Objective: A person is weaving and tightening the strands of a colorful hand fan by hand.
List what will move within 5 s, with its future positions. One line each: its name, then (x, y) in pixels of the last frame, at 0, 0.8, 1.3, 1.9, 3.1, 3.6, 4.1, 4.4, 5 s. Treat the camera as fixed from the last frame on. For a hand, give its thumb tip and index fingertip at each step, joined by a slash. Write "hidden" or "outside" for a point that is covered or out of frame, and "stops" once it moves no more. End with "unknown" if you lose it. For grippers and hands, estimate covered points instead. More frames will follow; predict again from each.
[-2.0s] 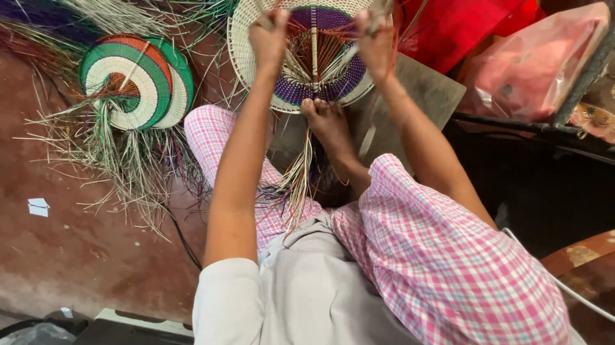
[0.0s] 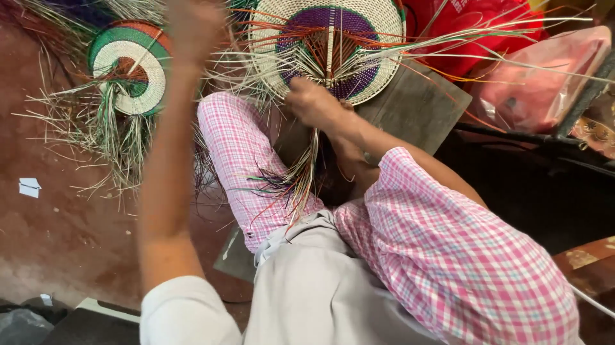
purple and cream woven hand fan with loose strands: (331, 31) (329, 31) (329, 32) (325, 33) (333, 32) (327, 29) (326, 32) (327, 33) (321, 22)
right hand: (288, 108)/(289, 106) (323, 98)/(318, 99) (344, 68)/(342, 67) (377, 92)/(377, 98) (353, 49)/(359, 48) (386, 100)/(393, 54) (310, 46)/(307, 16) (309, 28)/(312, 25) outside

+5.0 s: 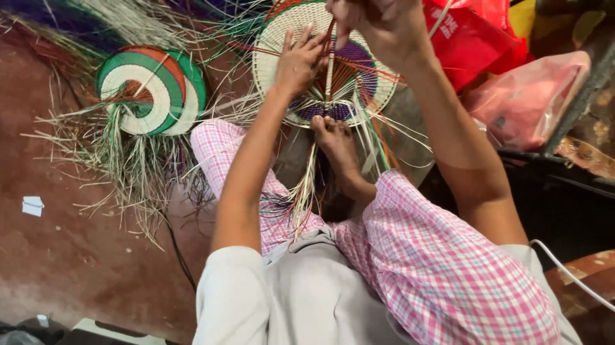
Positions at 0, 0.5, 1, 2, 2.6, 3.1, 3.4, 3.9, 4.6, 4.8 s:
left hand: (328, 60)/(327, 45) (344, 110)/(351, 108) (274, 74)/(257, 40) (320, 59)/(323, 48) (324, 73)/(332, 65) (327, 79)/(335, 70) (328, 57)/(337, 81) (325, 80)/(330, 93) (327, 96)/(326, 111) (326, 108)/(325, 123)
right hand: (340, 5)/(340, 17) (338, 52)/(318, 73) (336, 76)/(335, 84) (337, 121)/(345, 132) (357, 54)/(357, 59) (362, 57)/(357, 60) (339, 106)/(334, 106) (353, 108)/(367, 98) (322, 88)/(323, 91) (312, 71)/(311, 80)

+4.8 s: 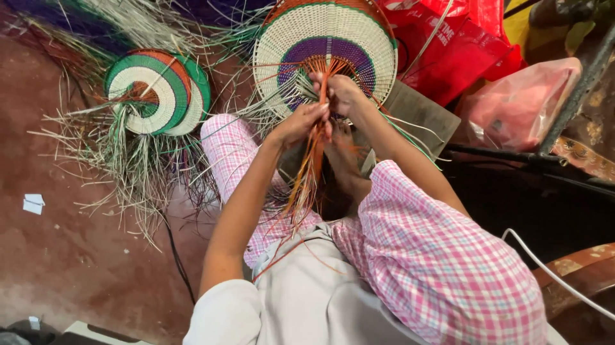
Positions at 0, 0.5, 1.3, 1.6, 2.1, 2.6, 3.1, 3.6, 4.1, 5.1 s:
left hand: (327, 106)/(326, 121) (346, 71)/(337, 84) (351, 61)/(343, 72) (340, 66)/(344, 77) (324, 89)/(327, 97) (327, 87)/(330, 91) (332, 89)/(330, 88) stops
right hand: (315, 72)/(313, 81) (337, 91)/(332, 94) (334, 86)/(332, 98) (335, 88)/(328, 88) (338, 89)/(333, 95) (334, 101)/(331, 111) (315, 89)/(306, 89) (339, 76)/(358, 68) (364, 79)/(364, 78) (436, 21)/(410, 24)

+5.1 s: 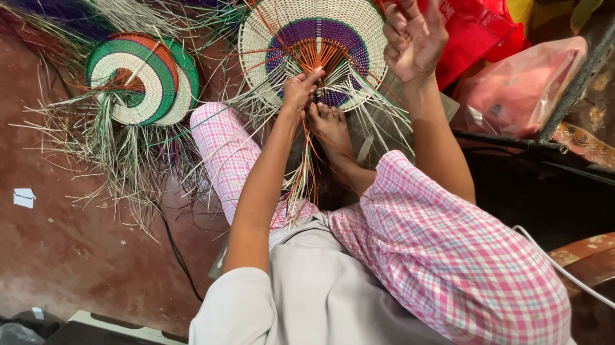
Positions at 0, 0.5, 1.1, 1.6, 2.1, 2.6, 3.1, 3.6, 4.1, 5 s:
left hand: (322, 71)/(322, 72) (322, 69)/(323, 71) (320, 70)/(321, 72) (320, 71)/(323, 77) (328, 81)/(322, 87) (321, 84)/(321, 86) (315, 83)/(317, 79) (312, 73)/(314, 70) (311, 77)/(314, 74) (310, 80)/(314, 86)
right hand: (433, 1)/(406, 5) (394, 5)/(369, 16) (356, 65)/(353, 64) (348, 61)/(364, 69) (301, 125)/(305, 126) (327, 77)/(334, 81) (333, 105)/(329, 107) (320, 89)/(320, 100) (320, 81)/(322, 88) (318, 82)/(317, 78)

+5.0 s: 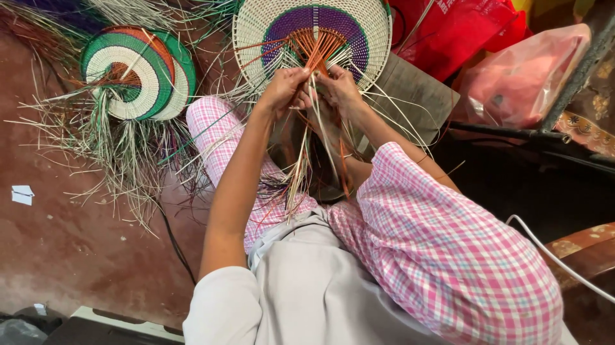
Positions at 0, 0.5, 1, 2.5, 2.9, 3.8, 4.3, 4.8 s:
left hand: (308, 71)/(312, 78) (312, 91)/(305, 95) (331, 11)/(323, 17) (350, 125)/(340, 123) (372, 62)/(361, 74) (321, 76)/(316, 84) (318, 77)/(317, 81) (316, 75)/(313, 81)
right hand: (316, 74)/(315, 69) (315, 65)/(319, 75) (317, 63)/(319, 74) (310, 76)/(317, 79) (322, 77)/(324, 74) (320, 71)/(322, 76) (322, 81)/(327, 88) (322, 87)/(324, 90)

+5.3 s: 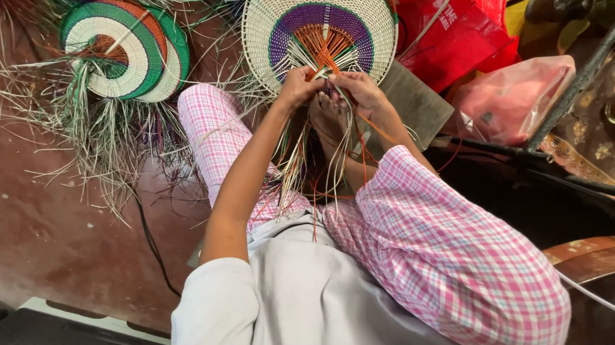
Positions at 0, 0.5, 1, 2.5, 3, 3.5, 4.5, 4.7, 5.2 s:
left hand: (326, 84)/(321, 79) (330, 71)/(319, 81) (330, 70)/(322, 83) (331, 79)/(315, 78) (323, 82)/(319, 83) (315, 70)/(311, 75) (321, 81)/(315, 85) stops
right hand: (329, 77)/(329, 87) (332, 95)/(332, 109) (348, 73)/(365, 77) (311, 112)/(307, 111) (338, 91)/(347, 100) (346, 72)/(343, 71) (339, 77)/(337, 75) (331, 78)/(333, 81) (331, 86)/(332, 93)

